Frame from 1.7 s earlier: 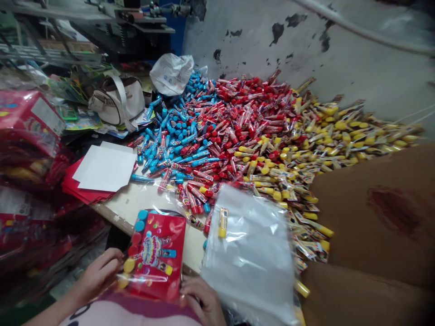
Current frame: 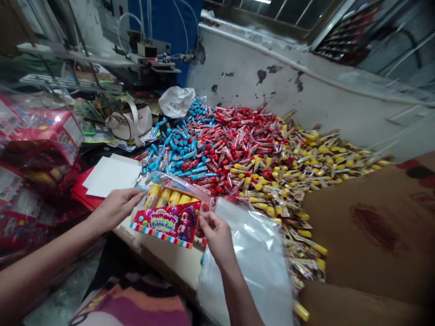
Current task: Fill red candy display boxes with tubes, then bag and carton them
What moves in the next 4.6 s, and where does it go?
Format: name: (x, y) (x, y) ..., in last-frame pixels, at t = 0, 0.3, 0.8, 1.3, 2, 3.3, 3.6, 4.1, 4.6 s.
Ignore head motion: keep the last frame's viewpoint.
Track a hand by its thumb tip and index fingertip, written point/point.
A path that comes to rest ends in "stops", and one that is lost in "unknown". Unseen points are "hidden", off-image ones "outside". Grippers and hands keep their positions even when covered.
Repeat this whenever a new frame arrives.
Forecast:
filled red candy box in clear plastic bag: (169, 216) (170, 212) (166, 225) (163, 233) (147, 231) (157, 225) (157, 225) (163, 231) (171, 225)
left hand: (147, 194)/(136, 207) (145, 192)/(135, 205) (142, 202)/(132, 213) (144, 199)/(149, 201) (143, 194)/(150, 194) (132, 188)/(131, 189) (130, 186)/(131, 187) (152, 244)/(153, 237) (157, 230)/(151, 235)
right hand: (198, 214)/(198, 224) (201, 213)/(202, 223) (201, 224)/(203, 238) (198, 225)/(200, 221) (148, 196)/(143, 191) (218, 282)/(237, 272) (176, 207)/(173, 204) (176, 200)/(175, 206) (160, 240)/(157, 244)

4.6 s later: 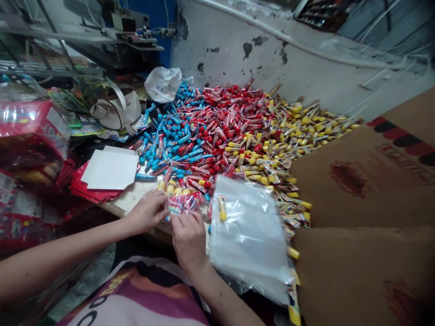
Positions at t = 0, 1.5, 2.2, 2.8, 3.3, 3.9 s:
filled red candy box in clear plastic bag: (181, 202) (184, 205) (181, 204) (181, 206) (177, 206) (169, 205)
left hand: (168, 209)/(164, 214) (172, 223)/(192, 192) (171, 220)/(191, 191) (170, 218)/(191, 192) (171, 219)/(187, 194) (139, 197)/(137, 208)
right hand: (174, 216)/(172, 221) (186, 247)/(176, 241) (203, 223)/(202, 231) (207, 217)/(207, 209) (172, 221)/(188, 194) (163, 224)/(175, 196)

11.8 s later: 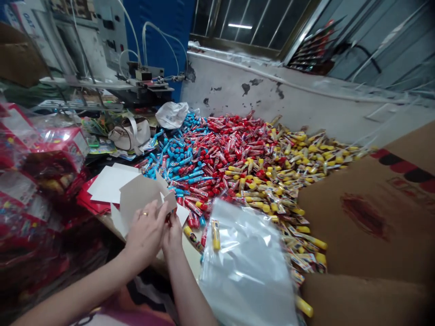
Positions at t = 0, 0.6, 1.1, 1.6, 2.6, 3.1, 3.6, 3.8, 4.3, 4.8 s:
folding display box with white interior: (146, 206) (161, 221) (168, 217) (180, 221) (181, 221) (180, 227) (185, 226) (186, 224) (182, 223) (182, 219)
left hand: (165, 221)/(167, 203) (177, 224)/(176, 225) (184, 227)/(183, 225) (194, 231)/(193, 226) (199, 214)/(202, 216) (204, 203)/(204, 201) unknown

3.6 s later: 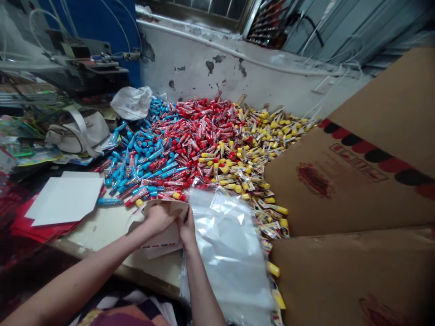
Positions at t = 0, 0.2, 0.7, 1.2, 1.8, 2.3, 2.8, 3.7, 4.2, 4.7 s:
folding display box with white interior: (159, 228) (157, 228) (156, 226) (154, 223) (149, 217) (135, 217) (144, 213) (154, 211) (159, 211) (161, 210)
right hand: (175, 213)/(185, 202) (172, 212)/(182, 201) (171, 213)/(182, 200) (170, 212)/(185, 196) (166, 208)/(172, 200) (159, 211)/(162, 193) (150, 224)/(149, 210) (157, 205)/(174, 192) (166, 203)/(181, 193) (174, 198)/(179, 195)

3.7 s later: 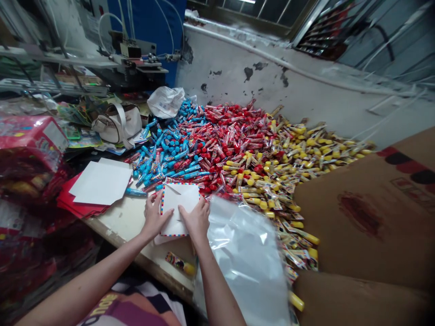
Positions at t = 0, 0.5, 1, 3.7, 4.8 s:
folding display box with white interior: (178, 210) (185, 211) (186, 211) (170, 216) (172, 213)
left hand: (172, 209)/(162, 191) (179, 209)/(169, 189) (184, 208)/(178, 196) (162, 256)/(174, 229) (135, 200)/(137, 199)
right hand: (182, 204)/(200, 195) (190, 205)/(207, 197) (199, 201)/(203, 198) (192, 190)/(187, 191) (202, 214)/(205, 211)

